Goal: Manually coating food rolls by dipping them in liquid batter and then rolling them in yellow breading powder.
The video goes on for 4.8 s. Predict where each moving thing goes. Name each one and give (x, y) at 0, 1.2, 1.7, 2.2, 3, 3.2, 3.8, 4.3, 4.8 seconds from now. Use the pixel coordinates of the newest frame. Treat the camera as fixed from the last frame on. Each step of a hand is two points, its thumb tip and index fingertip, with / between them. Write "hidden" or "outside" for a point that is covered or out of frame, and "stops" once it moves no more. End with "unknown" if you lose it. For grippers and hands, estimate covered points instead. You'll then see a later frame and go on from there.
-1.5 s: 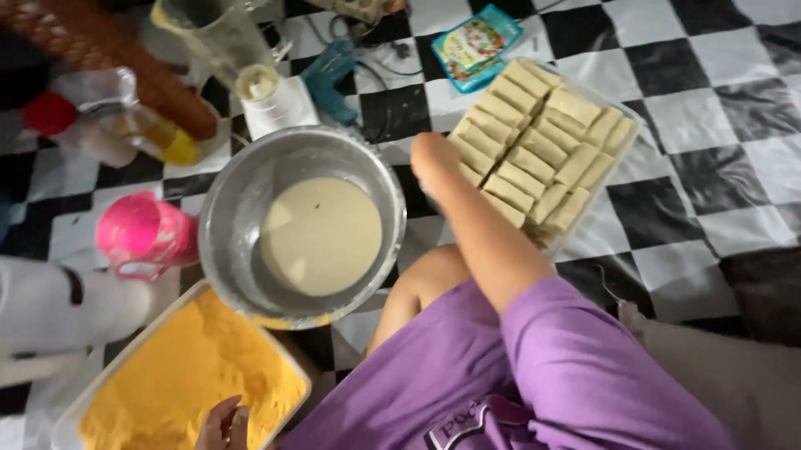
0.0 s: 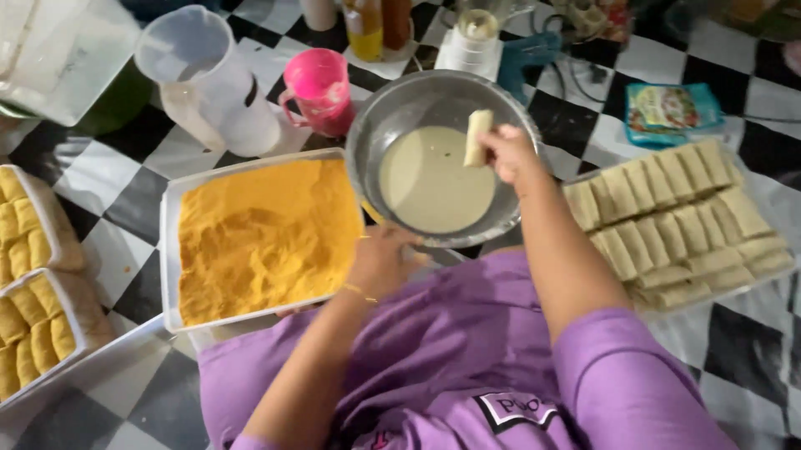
food roll: (477, 138) (413, 158) (319, 232) (319, 232) (340, 234) (337, 256) stops
food roll: hidden hidden hidden hidden (458, 168) (452, 182) (445, 183) (331, 234) (318, 235)
left hand: (420, 264)/(417, 243) (335, 263)/(316, 238) (327, 236)/(322, 247) (291, 222)/(263, 219) (353, 246)/(340, 243) (360, 252)/(342, 252) (318, 212)/(306, 190) (289, 222)/(295, 235) (319, 204)/(299, 195)
right hand: (479, 132)/(486, 125) (416, 155)/(431, 128) (383, 182)/(379, 179) (623, 197)/(631, 197) (450, 167)/(452, 153) (447, 187)/(449, 174) (428, 172)/(424, 167) (329, 226)/(318, 218) (593, 156)/(603, 137)

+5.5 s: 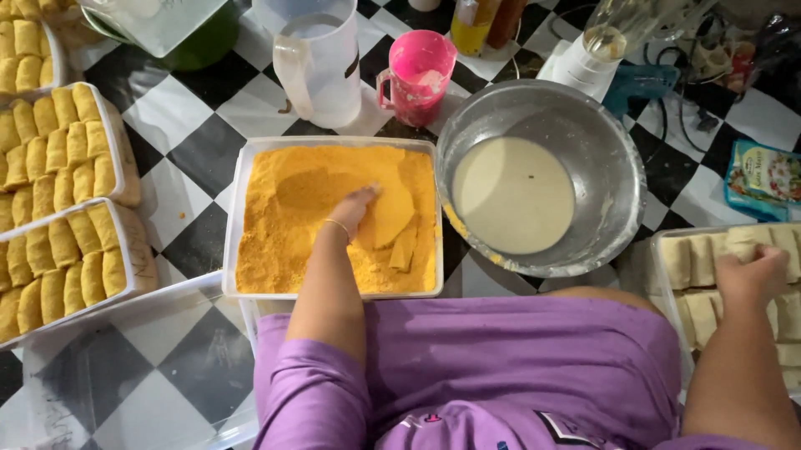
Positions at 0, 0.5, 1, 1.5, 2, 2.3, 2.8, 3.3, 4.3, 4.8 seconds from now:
food roll: (403, 249) (403, 249) (403, 249) (399, 255) (392, 257) (361, 249) (309, 236) stops
food roll: (391, 224) (399, 225) (349, 218) (285, 209) stops
food roll: (743, 245) (555, 169) (515, 198) (528, 175) (544, 176) (430, 226) (401, 233) (401, 233) (408, 232) (356, 232)
left hand: (375, 188)/(379, 189) (399, 242)/(389, 224) (312, 208)/(288, 208) (405, 243)/(389, 240) (403, 251)/(396, 230) (326, 226)/(296, 223) (399, 205)/(382, 220) (381, 174)/(356, 169) (410, 244)/(400, 221) (366, 241)/(352, 233)
right hand: (735, 254)/(762, 250) (558, 174)/(567, 160) (519, 183)/(523, 179) (523, 162)/(519, 174) (537, 177)/(561, 158) (436, 233)/(427, 214) (695, 182)/(710, 167) (760, 249)/(754, 247) (513, 188)/(518, 173) (507, 167)/(503, 167)

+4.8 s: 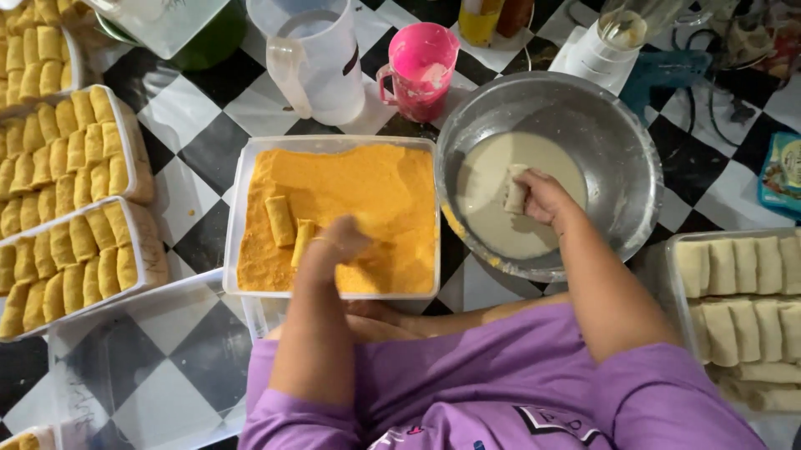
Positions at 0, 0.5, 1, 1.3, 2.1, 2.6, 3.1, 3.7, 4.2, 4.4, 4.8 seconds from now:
food roll: (361, 240) (294, 242) stops
food roll: (516, 189) (518, 173) (494, 186) (411, 230) (411, 230) (418, 225) (339, 190) (316, 183) stops
food roll: hidden hidden hidden hidden (697, 264) (593, 182) (535, 203) (537, 181) (407, 240) (399, 236) (391, 215)
left hand: (368, 250)/(356, 240) (398, 248)/(387, 219) (401, 230)/(381, 212) (406, 194)/(383, 209) (385, 206)/(393, 206) (419, 245)/(415, 223) (357, 197)/(328, 181) (398, 229)/(385, 198) (373, 199)/(394, 212) (404, 243)/(397, 223) (382, 196)/(350, 191)
right hand: (518, 175)/(514, 173) (512, 169)/(511, 176) (494, 199)/(494, 173) (493, 177)/(486, 170) (684, 280)/(710, 265) (596, 180)/(600, 181) (527, 189)/(533, 181) (546, 154)/(518, 171) (452, 201)/(446, 201) (638, 171)/(637, 163) (716, 273)/(731, 265)

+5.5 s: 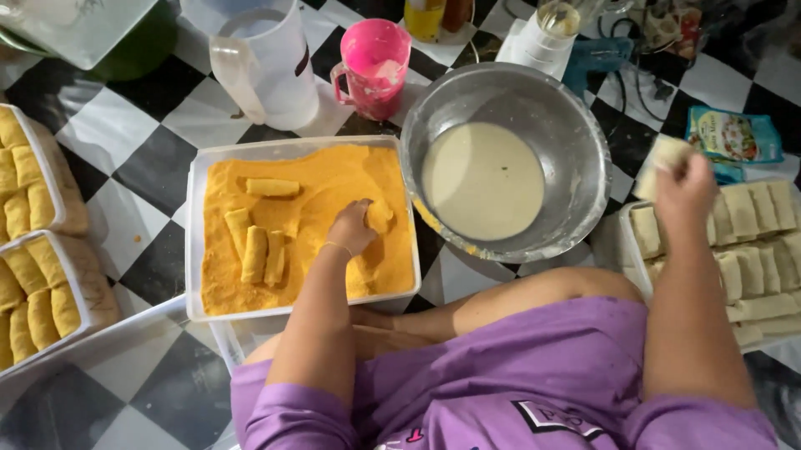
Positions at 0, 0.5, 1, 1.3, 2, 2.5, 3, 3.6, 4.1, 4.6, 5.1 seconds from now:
food roll: (379, 216) (300, 203) (275, 161) stops
food roll: (661, 167) (485, 188) (482, 153) (483, 154) (348, 203) (367, 220) (381, 218) (320, 148) stops
food roll: hidden hidden hidden hidden hidden (672, 211) (541, 147) (491, 172) (451, 173) (361, 217) (370, 216)
left hand: (367, 233)/(371, 203) (290, 195)/(292, 195) (379, 232)/(359, 199) (368, 235)/(327, 222) (365, 207)/(339, 203) (338, 193)/(345, 202) (373, 234)/(372, 204) (320, 163)/(287, 153) (363, 225)/(346, 205) (366, 222)/(353, 215) (349, 186)/(349, 196)
right hand: (663, 171)/(680, 158) (488, 193)/(489, 181) (487, 135)/(468, 148) (487, 122)/(469, 143) (579, 129)/(581, 123) (670, 218)/(683, 221) (542, 145)/(547, 142) (490, 158)/(488, 155) (458, 193)/(448, 152) (487, 158)/(487, 150) (688, 214)/(722, 216)

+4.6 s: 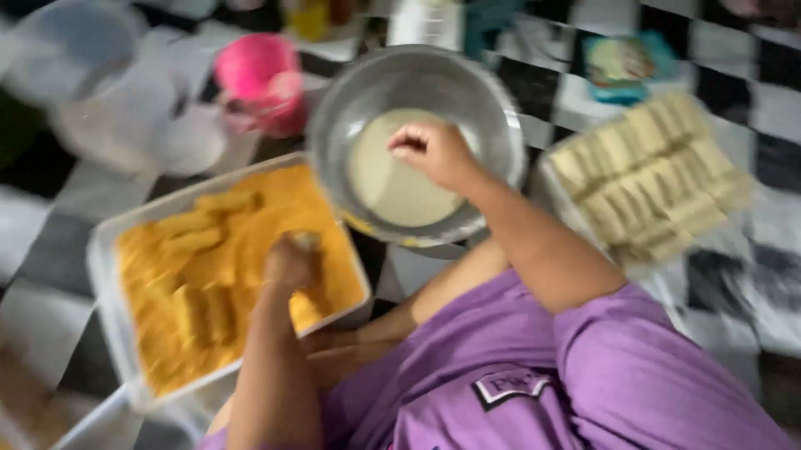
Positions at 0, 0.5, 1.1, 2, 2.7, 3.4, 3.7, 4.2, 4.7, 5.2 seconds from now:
food roll: (304, 247) (313, 244) (313, 249) (195, 256) stops
food roll: hidden (619, 140) (420, 130) (385, 153) (295, 206) (306, 213) (306, 213) (305, 244) (306, 254) (216, 228)
food roll: hidden hidden hidden hidden hidden hidden (572, 158) (537, 104) (427, 171) (420, 123)
left hand: (310, 252)/(295, 248) (280, 222)/(287, 230) (321, 266)/(305, 243) (309, 256)/(280, 240) (257, 223)/(280, 212) (293, 231)/(270, 228) (274, 220)/(273, 226) (324, 260)/(297, 238) (322, 278)/(318, 271) (289, 215)/(261, 200)
right hand: (397, 159)/(394, 151) (607, 148)/(637, 141) (428, 132)/(433, 130) (388, 164)/(392, 126) (306, 199)/(301, 191) (612, 112)/(617, 123) (567, 172)/(576, 151) (548, 99)/(545, 81) (423, 179)/(424, 163) (409, 134)/(409, 102)

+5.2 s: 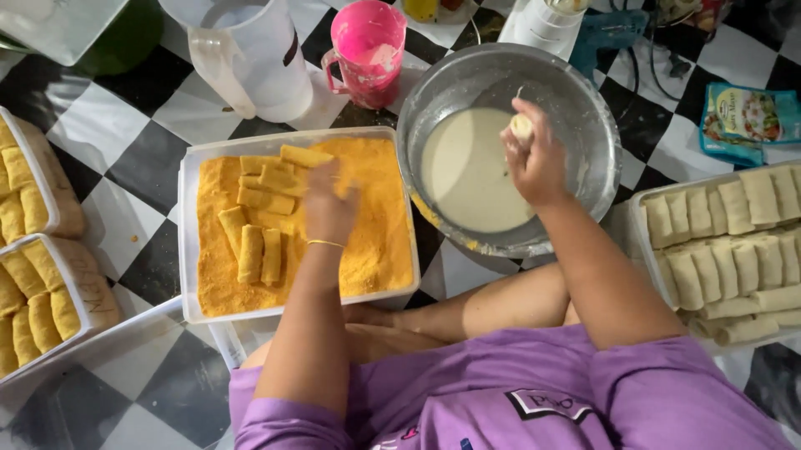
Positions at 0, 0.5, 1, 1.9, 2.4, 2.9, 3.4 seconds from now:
food roll: (521, 129) (447, 194) (345, 215) (384, 212) (269, 181) (262, 186) (262, 186)
food roll: hidden hidden hidden (693, 190) (487, 162) (480, 133) (427, 190)
left hand: (356, 183)/(335, 162) (377, 221)/(351, 215) (356, 218)/(338, 204) (377, 232)/(373, 198) (305, 181)/(269, 179) (372, 201)/(363, 178) (350, 225)/(346, 217)
right hand: (507, 138)/(518, 104) (451, 210)/(441, 182) (638, 143)/(643, 130) (698, 184)/(724, 181) (488, 173)/(492, 154) (463, 141)/(469, 120) (435, 203)/(419, 175)

